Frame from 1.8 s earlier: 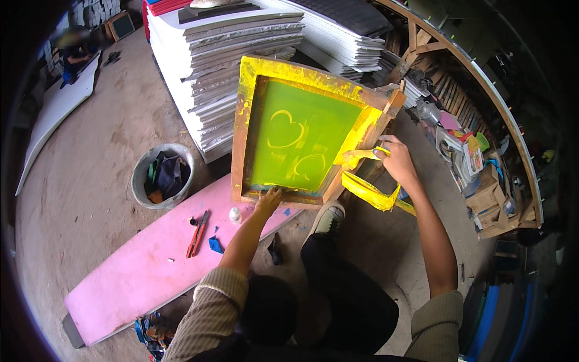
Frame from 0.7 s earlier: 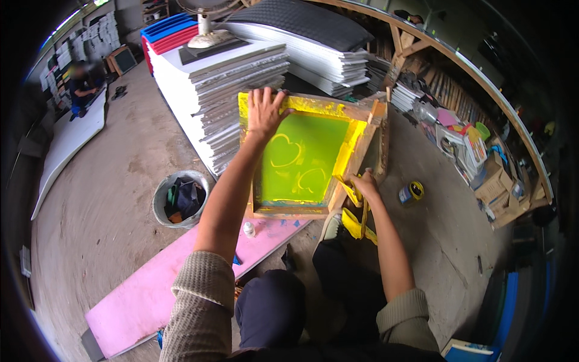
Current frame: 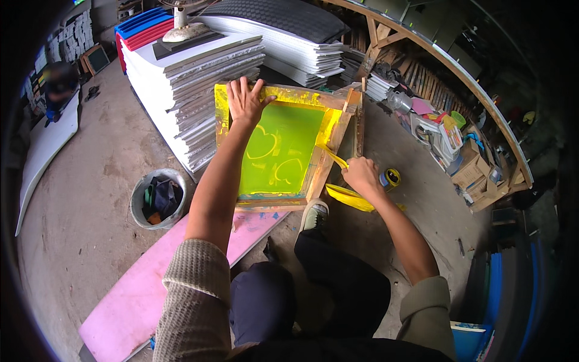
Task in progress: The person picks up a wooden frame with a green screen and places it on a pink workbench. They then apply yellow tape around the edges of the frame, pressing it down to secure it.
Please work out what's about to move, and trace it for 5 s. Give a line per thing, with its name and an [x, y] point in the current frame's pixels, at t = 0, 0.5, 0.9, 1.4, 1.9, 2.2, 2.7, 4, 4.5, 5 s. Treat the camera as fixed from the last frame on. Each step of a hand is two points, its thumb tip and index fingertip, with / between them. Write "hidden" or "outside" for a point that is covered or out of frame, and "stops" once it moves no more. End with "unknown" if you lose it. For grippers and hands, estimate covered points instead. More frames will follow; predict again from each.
strip of yellow tape: [346, 186] [374, 172] [342, 171] [318, 167] [316, 175] [309, 177] [320, 157] [324, 166] [329, 157] [316, 172]
left hand: [273, 97]/[259, 83] [271, 96]/[258, 83] [270, 98]/[257, 84] [271, 97]/[257, 83] [270, 97]/[254, 82] [268, 98]/[252, 82] [271, 97]/[255, 80] [283, 95]/[264, 79] [280, 95]/[259, 79] [285, 93]/[265, 77]
right hand: [345, 170]/[350, 169] [371, 175]/[376, 165] [363, 145]/[359, 142] [317, 133]/[315, 138] [326, 139]/[324, 145] [327, 143]/[327, 142] [329, 145]/[335, 139] [326, 123]/[337, 118] [332, 129]/[341, 137] [331, 163]/[339, 149]

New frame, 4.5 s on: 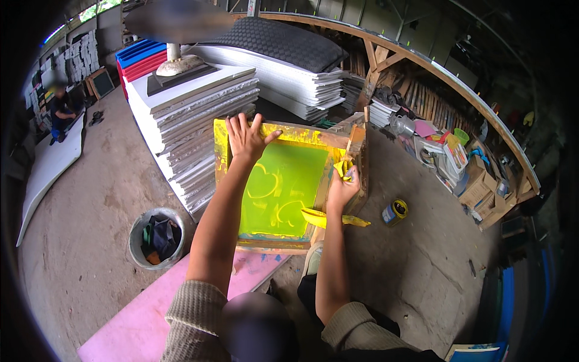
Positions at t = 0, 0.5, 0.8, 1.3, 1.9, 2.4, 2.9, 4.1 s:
strip of yellow tape: [333, 199] [320, 216] [328, 207] [323, 194] [327, 198] [322, 196] [323, 200] [329, 208]
left hand: [279, 132]/[256, 115] [285, 130]/[262, 112] [283, 130]/[262, 112] [283, 133]/[263, 114] [326, 147]/[301, 128] [324, 147]/[299, 128] [325, 148]/[299, 128] [352, 155]/[316, 137]
right hand: [336, 168]/[346, 176] [336, 206]/[344, 190] [346, 194]/[349, 178] [337, 142]/[321, 146] [343, 155]/[336, 158] [343, 159]/[334, 163] [341, 165]/[335, 169] [346, 168]/[340, 175]

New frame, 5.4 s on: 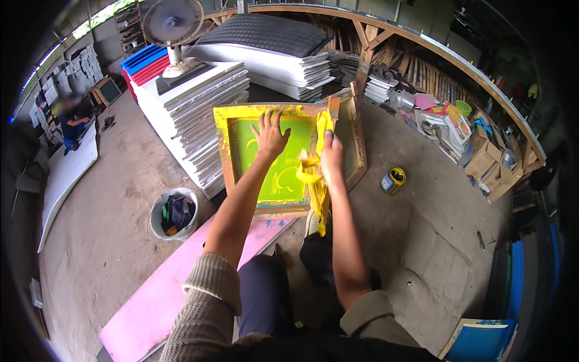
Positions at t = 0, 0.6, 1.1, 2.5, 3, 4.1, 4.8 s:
wooden frame with green screen: [274, 159] [266, 155] [266, 155] [273, 154] [277, 148] [275, 143] [277, 141]
strip of yellow tape: [315, 174] [360, 169] [296, 195] [288, 255] stops
left hand: [292, 130]/[280, 112] [303, 155]/[322, 163] [294, 196]/[286, 180] [261, 238]/[257, 220] [231, 147]/[216, 130] [232, 146]/[221, 129] [234, 146]/[223, 129]
right hand: [327, 130]/[321, 137] [393, 103]/[379, 106] [302, 188]/[298, 175] [302, 207]/[299, 208] [250, 121]/[251, 119] [248, 126]/[248, 116] [253, 109]/[249, 109]

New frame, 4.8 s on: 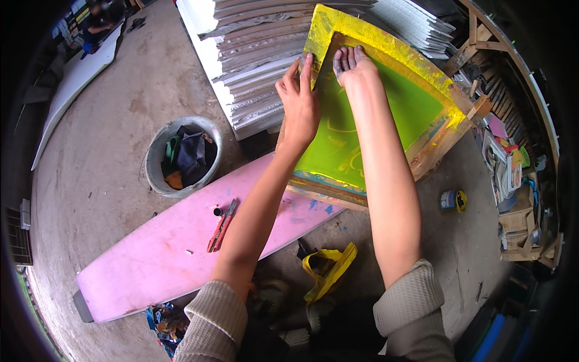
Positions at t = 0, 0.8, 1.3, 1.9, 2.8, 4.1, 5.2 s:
wooden frame with green screen: [380, 113] [375, 121] [381, 122] [376, 127] [381, 121] stops
right hand: [360, 49]/[354, 45] [364, 60]/[360, 56] [346, 36]/[345, 29] [353, 54]/[354, 51] [357, 55]/[355, 58] [347, 48]/[343, 59] [339, 75]/[346, 57]

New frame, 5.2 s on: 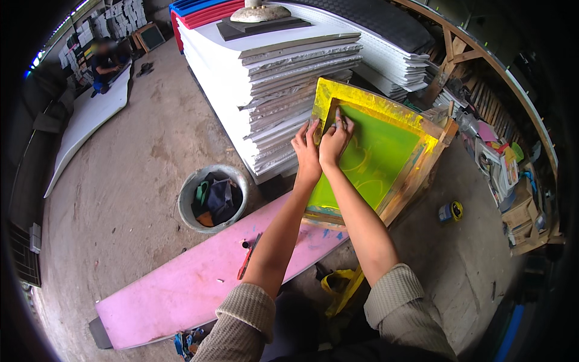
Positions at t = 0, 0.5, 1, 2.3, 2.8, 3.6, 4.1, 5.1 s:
left hand: [323, 144]/[315, 121] [320, 146]/[319, 121] [320, 148]/[317, 123] [367, 151]/[369, 139] [385, 123]/[380, 120] [335, 103]/[333, 104] [323, 99]/[319, 101] [324, 127]/[324, 117]
right hand: [336, 126]/[341, 111] [340, 89]/[335, 91] [346, 107]/[345, 108] [427, 154]/[441, 151] [416, 150]/[432, 148] [383, 111]/[388, 95] [344, 99]/[352, 86] [345, 99]/[352, 85]

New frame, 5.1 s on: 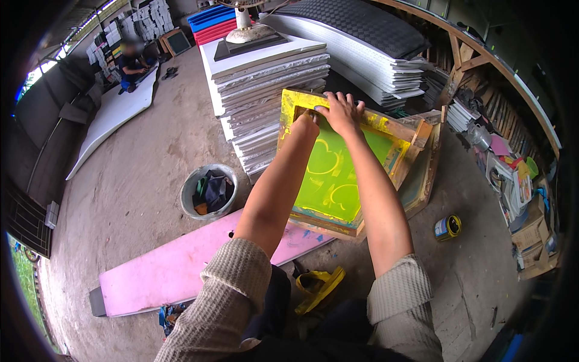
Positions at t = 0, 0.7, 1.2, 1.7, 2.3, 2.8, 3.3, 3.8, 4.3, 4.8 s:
wooden frame with green screen: [342, 167] [345, 170] [337, 167] [348, 166] [344, 169] [341, 167] [307, 157] [338, 163] [349, 165] [346, 165]
left hand: [310, 134]/[312, 125] [314, 110]/[316, 116] [300, 105]/[301, 104] [313, 109]/[314, 110] [313, 112]/[309, 116] [305, 109]/[306, 111] [259, 105]/[264, 101] [297, 111]/[306, 102] [313, 110]/[312, 111] [309, 109]/[314, 101]
right hand: [317, 107]/[327, 94] [323, 111]/[333, 98] [311, 105]/[321, 92] [322, 110]/[333, 97] [319, 109]/[329, 96] [317, 111]/[325, 95] [274, 99]/[283, 81] [313, 109]/[321, 94] [326, 113]/[332, 96] [323, 112]/[331, 96]

